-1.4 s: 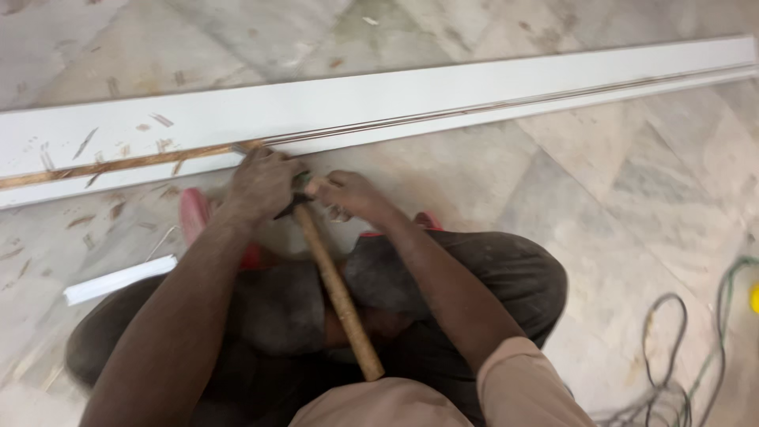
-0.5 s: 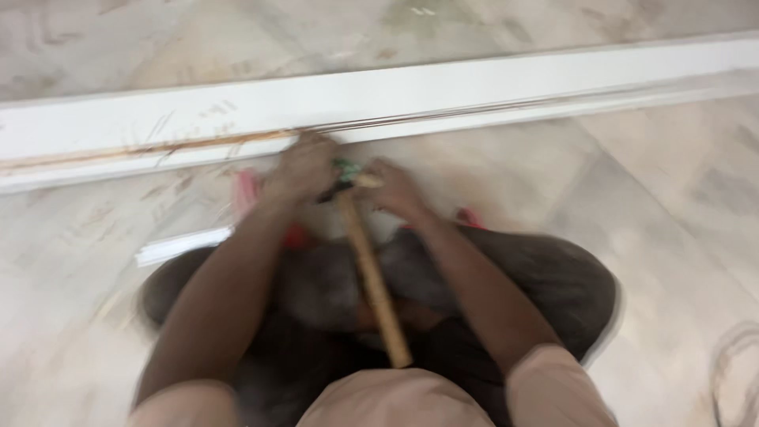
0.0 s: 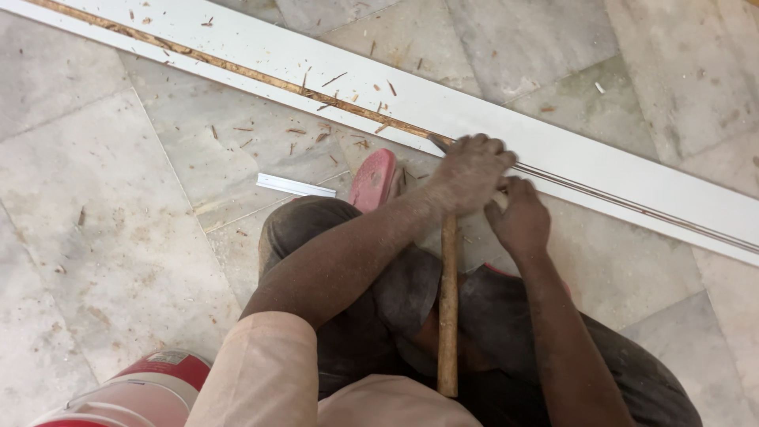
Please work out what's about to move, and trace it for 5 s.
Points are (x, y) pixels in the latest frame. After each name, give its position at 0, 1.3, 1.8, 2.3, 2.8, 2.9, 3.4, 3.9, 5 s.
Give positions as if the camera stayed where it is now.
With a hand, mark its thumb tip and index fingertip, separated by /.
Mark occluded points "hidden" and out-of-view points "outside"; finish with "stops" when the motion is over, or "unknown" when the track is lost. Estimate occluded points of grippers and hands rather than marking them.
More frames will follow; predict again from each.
green chisel with wooden handle: (486, 173) (457, 140) (372, 124) (415, 120) (502, 193) (503, 189) (504, 192) (504, 198) (491, 201)
short silvery-white channel strip: (296, 186) (296, 186) (296, 186) (296, 186) (291, 194) (301, 165) (348, 133) (358, 122) (354, 122)
left hand: (507, 187)/(509, 162) (546, 220)/(554, 186) (566, 192)/(571, 155) (387, 62)/(371, 36) (298, 202)/(288, 185) (307, 176)/(301, 156) (357, 143)/(353, 127) (364, 128)/(364, 118) (357, 139)/(361, 117)
right hand: (488, 203)/(503, 188) (479, 152)/(478, 141) (388, 136)/(385, 120) (429, 144)/(435, 134) (517, 218)/(515, 209) (517, 216)/(515, 208) (515, 216)/(514, 208) (516, 223)/(515, 214) (503, 225)/(504, 216)

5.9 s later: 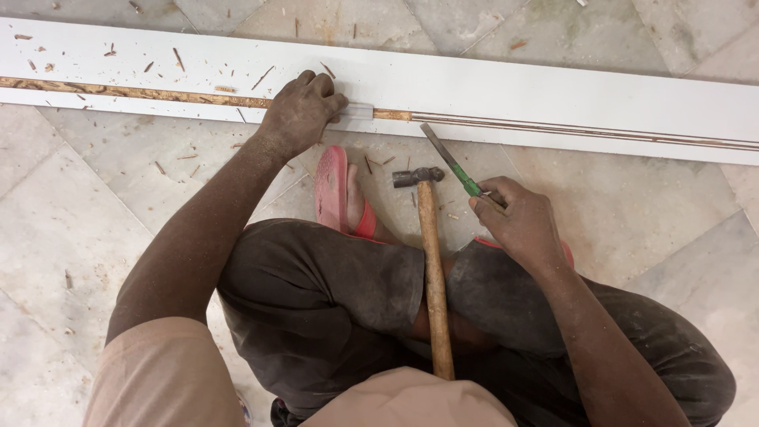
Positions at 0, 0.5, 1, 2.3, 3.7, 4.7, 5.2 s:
green chisel with wooden handle: (463, 177) (457, 175) (451, 177) (443, 181) stops
short silvery-white channel strip: (332, 109) (334, 110) (335, 110) (331, 111) (333, 107) (341, 86) (342, 108)
right hand: (473, 202)/(482, 191) (466, 201)/(476, 188) (462, 204)/(468, 186) (452, 209)/(460, 189) stops

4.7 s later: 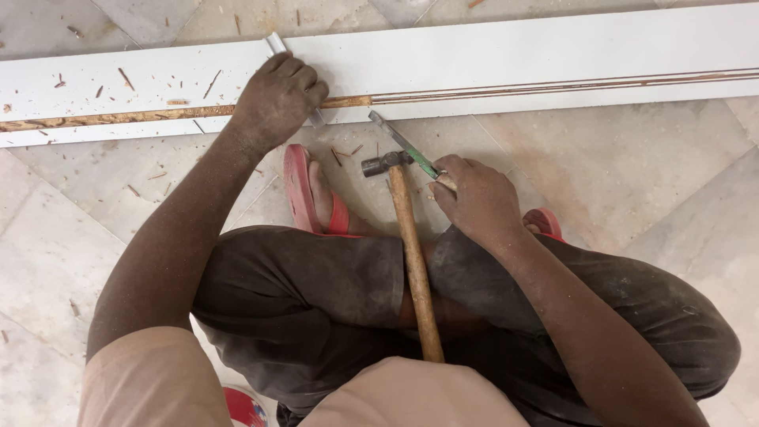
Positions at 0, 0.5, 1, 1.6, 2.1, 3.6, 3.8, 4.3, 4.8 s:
green chisel with wooden handle: (417, 158) (419, 159) (420, 159) (434, 163) (449, 165) (442, 135) (435, 121) (463, 94) (436, 69)
short silvery-white channel strip: (294, 78) (300, 101) (301, 105) (305, 114) (305, 114) (297, 108) (280, 109) (250, 117) (263, 162)
left hand: (307, 100)/(315, 89) (297, 105)/(300, 92) (308, 109)/(306, 92) (486, 288)/(501, 272) (514, 324)/(524, 298) (360, 113)/(344, 72) (358, 113)/(352, 71) (319, 87)/(315, 94) (450, 85)/(444, 19)
right hand: (434, 188)/(440, 169) (436, 188)/(441, 168) (437, 190)/(443, 170) (457, 193)/(463, 169) (460, 190)/(469, 169) (455, 170)/(465, 145) (461, 144)/(471, 120) (507, 94)/(519, 72) (411, 57)/(445, 23)

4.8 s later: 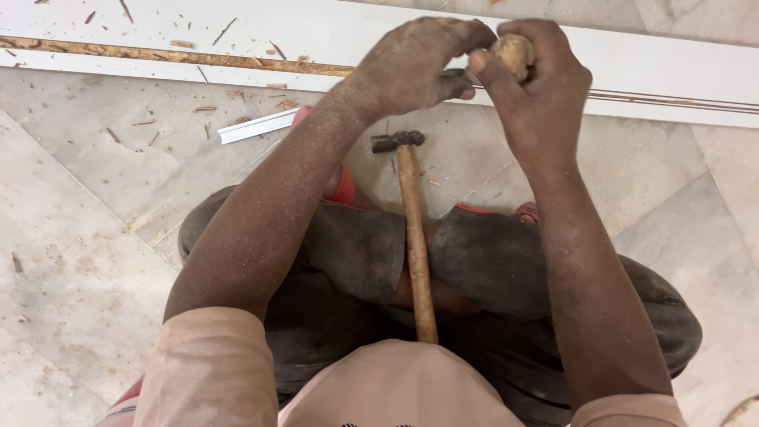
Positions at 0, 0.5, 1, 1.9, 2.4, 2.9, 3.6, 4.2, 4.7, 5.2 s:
ball-peen hammer with wooden handle: (415, 235) (415, 235) (415, 235) (415, 235) (415, 235) (415, 235) (540, 220) (518, 177) (510, 179) (555, 204)
green chisel with wooden handle: (474, 74) (471, 49) (471, 48) (454, 16) (457, 21) (455, 34) (452, 40) (454, 43) (459, 41) (460, 48)
left hand: (475, 92)/(483, 32) (475, 60)/(475, 25) (476, 67)/(470, 36) (469, 24)/(458, 27) (483, 36)/(462, 32) (473, 49)/(461, 22) (474, 58)/(455, 27) (476, 63)/(459, 34) (480, 63)/(460, 34) (482, 66)/(465, 39)
right hand: (472, 56)/(502, 35) (453, 32)/(483, 14) (453, 33)/(482, 15) unknown

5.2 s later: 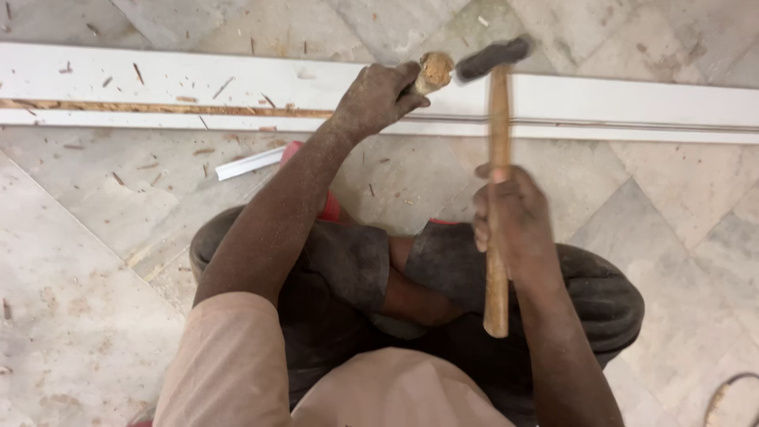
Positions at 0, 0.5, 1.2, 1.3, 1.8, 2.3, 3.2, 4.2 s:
ball-peen hammer with wooden handle: (499, 187) (530, 180) (520, 189) (518, 188) (504, 190) (496, 190) (506, 177) (479, 188)
green chisel with wooden handle: (410, 89) (428, 102) (421, 77) (431, 86) (427, 87) (420, 86) (409, 78) (405, 77)
left hand: (430, 101)/(413, 82) (426, 110)/(424, 94) (424, 81)/(419, 69) (434, 89)/(430, 77) (432, 94)/(423, 83) (427, 92)/(419, 80) (415, 85)/(404, 75) (410, 82)/(401, 75)
right hand: (499, 168)/(477, 177) (532, 163)/(505, 172) (504, 176)/(500, 180) (501, 176)/(497, 178) (486, 180)/(483, 181) (477, 182)/(474, 182) (488, 179)/(481, 180) (462, 188)/(458, 185)

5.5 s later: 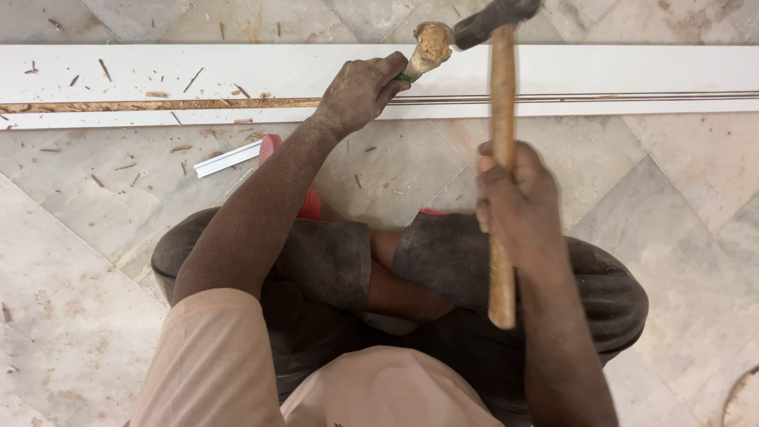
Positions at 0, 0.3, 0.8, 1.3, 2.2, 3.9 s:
ball-peen hammer with wooden handle: (503, 160) (683, 184) (554, 150) (513, 173) (493, 190) (481, 196)
green chisel with wooden handle: (404, 77) (406, 81) (405, 77) (411, 83) (421, 90) hidden
left hand: (409, 83)/(400, 72) (411, 85)/(400, 74) (409, 83)/(398, 71) (416, 89)/(408, 74) (414, 94)/(410, 84) outside/(280, 13)
right hand: (486, 162)/(483, 157) (603, 174)/(612, 151) (520, 163)/(520, 163) (495, 172)/(493, 178) (481, 184)/(478, 185) (472, 177)/(468, 180)

